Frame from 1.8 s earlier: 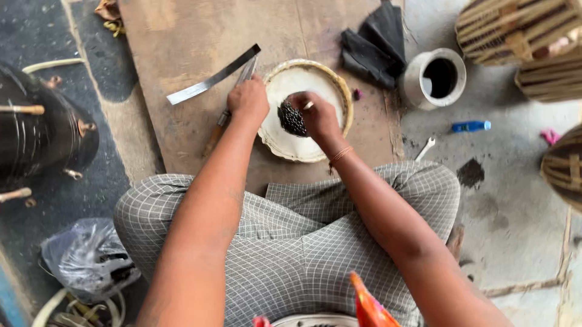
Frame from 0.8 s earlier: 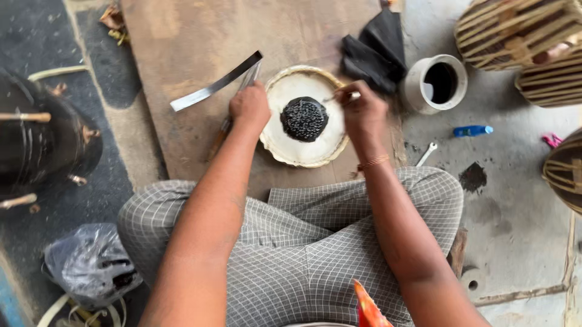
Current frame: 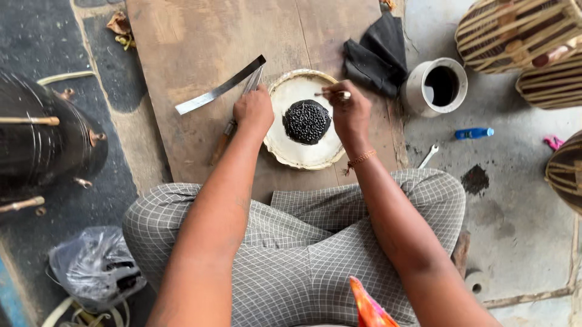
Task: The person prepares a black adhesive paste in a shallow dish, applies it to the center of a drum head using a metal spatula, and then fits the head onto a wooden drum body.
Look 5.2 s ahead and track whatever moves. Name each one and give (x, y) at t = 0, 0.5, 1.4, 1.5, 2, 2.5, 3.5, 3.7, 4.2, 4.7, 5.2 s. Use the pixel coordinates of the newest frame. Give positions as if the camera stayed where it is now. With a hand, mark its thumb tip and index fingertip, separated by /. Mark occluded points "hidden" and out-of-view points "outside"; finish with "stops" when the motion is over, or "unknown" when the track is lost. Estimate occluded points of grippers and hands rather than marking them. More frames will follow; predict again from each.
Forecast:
thin applicator stick: (333, 94) (320, 98) (326, 92) (329, 92) (326, 132) (322, 136) (301, 124) (298, 122) (348, 86) (332, 121) (336, 124)
left hand: (262, 100)/(261, 90) (263, 100)/(262, 93) (261, 106)/(259, 93) (263, 106)/(260, 94) (262, 106)/(258, 95) (259, 100)/(259, 95) (261, 100)/(261, 96) (261, 100)/(261, 97) (258, 105)/(257, 98) (266, 115)/(253, 96) (256, 103)/(253, 93)
right hand: (324, 91)/(326, 90) (314, 95)/(314, 95) (311, 92)/(311, 90) (318, 93)/(317, 93) (311, 133)/(315, 131) (311, 135)/(310, 133) (295, 126)/(295, 124) (291, 125)/(290, 121) (342, 87)/(338, 93) (322, 124)/(324, 124) (328, 129)/(320, 127)

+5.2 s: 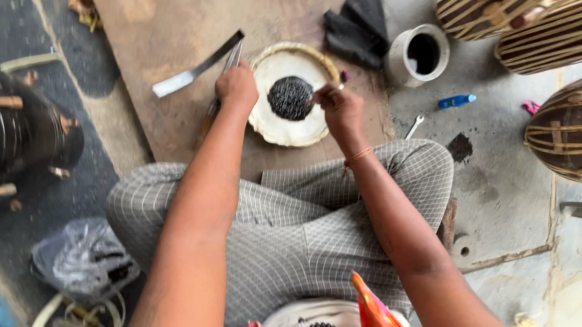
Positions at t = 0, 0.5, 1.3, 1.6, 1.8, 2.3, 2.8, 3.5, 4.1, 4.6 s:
thin applicator stick: (329, 94) (315, 101) (338, 80) (341, 79) (328, 75) (350, 69) (352, 70) hidden hidden hidden
flexible metal strip spatula: (201, 69) (201, 69) (201, 69) (201, 69) (201, 69) (201, 69) (201, 69) (201, 69) (201, 69) (197, 55)
left hand: (245, 80)/(241, 69) (245, 82)/(240, 69) (243, 86)/(238, 75) (244, 83)/(239, 74) (243, 81)/(240, 72) (240, 79)/(237, 73) (252, 83)/(243, 76) (63, 202)/(45, 186) (34, 297)/(8, 305) (200, 84)/(196, 79)
right hand: (322, 101)/(314, 99) (307, 105)/(306, 102) (333, 81)/(331, 83) (330, 79)/(325, 80) (327, 78)/(323, 76) (363, 57)/(349, 59) (360, 57)/(346, 61) (332, 110)/(326, 81) (331, 98)/(351, 81) (340, 89)/(355, 72)

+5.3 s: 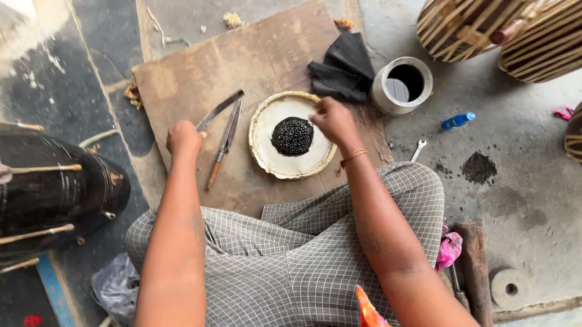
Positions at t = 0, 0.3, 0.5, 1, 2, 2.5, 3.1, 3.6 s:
flexible metal strip spatula: (211, 116) (291, 101) (343, 126) (472, 188) (476, 191) (466, 190) (464, 195) (475, 216)
left hand: (204, 133)/(197, 132) (273, 139)/(272, 139) (325, 165)/(321, 164) (378, 217)/(378, 208) (304, 183)/(300, 180) (308, 179)/(303, 176) (308, 188)/(304, 182) (314, 189)/(311, 183)
right hand: (309, 119)/(317, 108) (312, 118)/(312, 96) (362, 115)/(355, 95) (492, 174)/(495, 154) (470, 190)/(464, 181) (469, 183)/(466, 173) (472, 189)/(466, 178) (479, 196)/(477, 189)

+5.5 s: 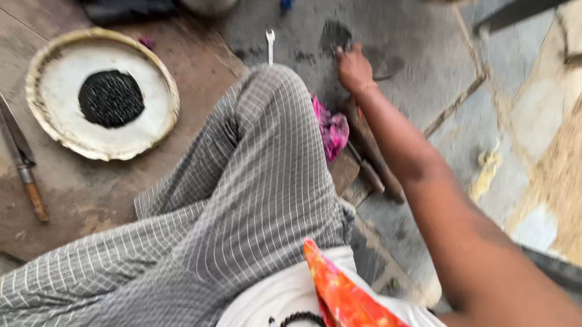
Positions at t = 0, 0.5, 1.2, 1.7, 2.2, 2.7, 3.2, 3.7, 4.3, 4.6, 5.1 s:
flexible metal strip spatula: (348, 55) (348, 58) (348, 63) (343, 60) (341, 58) (343, 63) hidden hidden hidden (333, 64) (333, 54)
right hand: (338, 56)/(339, 58) (338, 49)/(339, 51) (345, 58)/(340, 50) (345, 67)/(337, 58) (342, 59)/(335, 51) (346, 72)/(338, 54) (356, 63)/(353, 57) (351, 59)/(348, 53) (340, 60)/(342, 55) (332, 60)/(329, 58) (334, 59)/(334, 59)

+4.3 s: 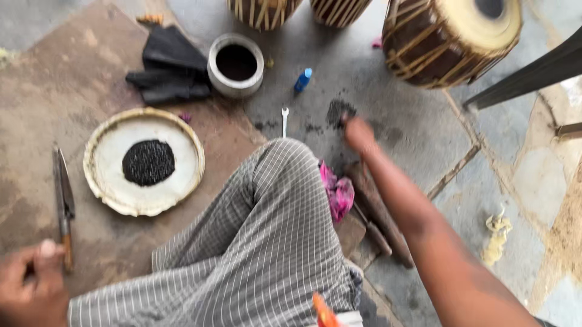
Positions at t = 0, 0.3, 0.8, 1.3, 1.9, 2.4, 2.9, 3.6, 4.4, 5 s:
flexible metal strip spatula: hidden (337, 120) (337, 112) (352, 176) (330, 164) (319, 177) (328, 195) (334, 210) (341, 191) (313, 203)
pink rag: (336, 193) (336, 193) (336, 193) (336, 193) (336, 193) (336, 193) (382, 176) (399, 161) (364, 196) (386, 224)
left hand: (51, 258)/(57, 262) (64, 252)/(65, 258) (67, 246)/(63, 259) (265, 220)/(255, 218) (326, 192)/(328, 197) (317, 201)/(322, 207) (326, 215)/(322, 227) (330, 230)/(336, 238) (333, 214)/(337, 220) (308, 226)/(317, 232)
right hand: (343, 117)/(345, 113) (337, 117)/(334, 115) (338, 116)/(338, 115) (356, 147)/(353, 134) (354, 166)/(357, 166) (381, 178)/(378, 175) (403, 182)/(402, 176) (410, 145)/(399, 141) (329, 197)/(329, 192) (343, 216)/(354, 203)

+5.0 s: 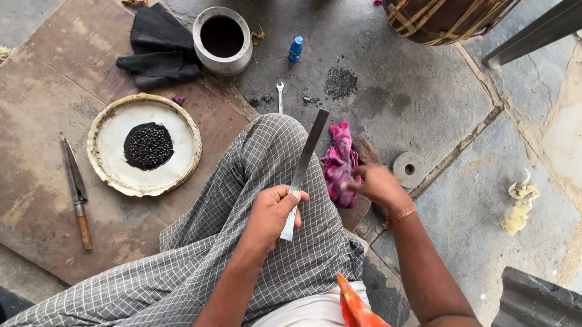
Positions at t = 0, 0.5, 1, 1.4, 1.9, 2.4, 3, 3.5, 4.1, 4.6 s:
flexible metal strip spatula: (301, 171) (308, 185) (312, 158) (335, 153) (335, 155) (331, 180) (328, 183) (326, 183) (315, 186) (317, 151)
pink rag: (341, 165) (341, 165) (343, 156) (326, 165) (318, 167) (330, 149) (334, 147) (361, 144) (335, 152) (334, 175)
left hand: (296, 193)/(307, 198) (303, 206)/(312, 210) (305, 201)/(310, 208) (323, 193)/(323, 201) (316, 193)/(308, 201) (323, 210)/(314, 219) (317, 222)/(316, 234) (308, 220)/(305, 236) (299, 222)/(291, 240) (301, 190)/(298, 199)
right hand: (340, 185)/(353, 171) (334, 137)/(331, 132) (342, 183)/(340, 167) (326, 182)/(322, 173) (322, 174)/(320, 168) (346, 132)/(344, 129) (353, 124)/(349, 123) (380, 129)/(372, 125) (353, 138)/(353, 144) (357, 181)/(352, 165)

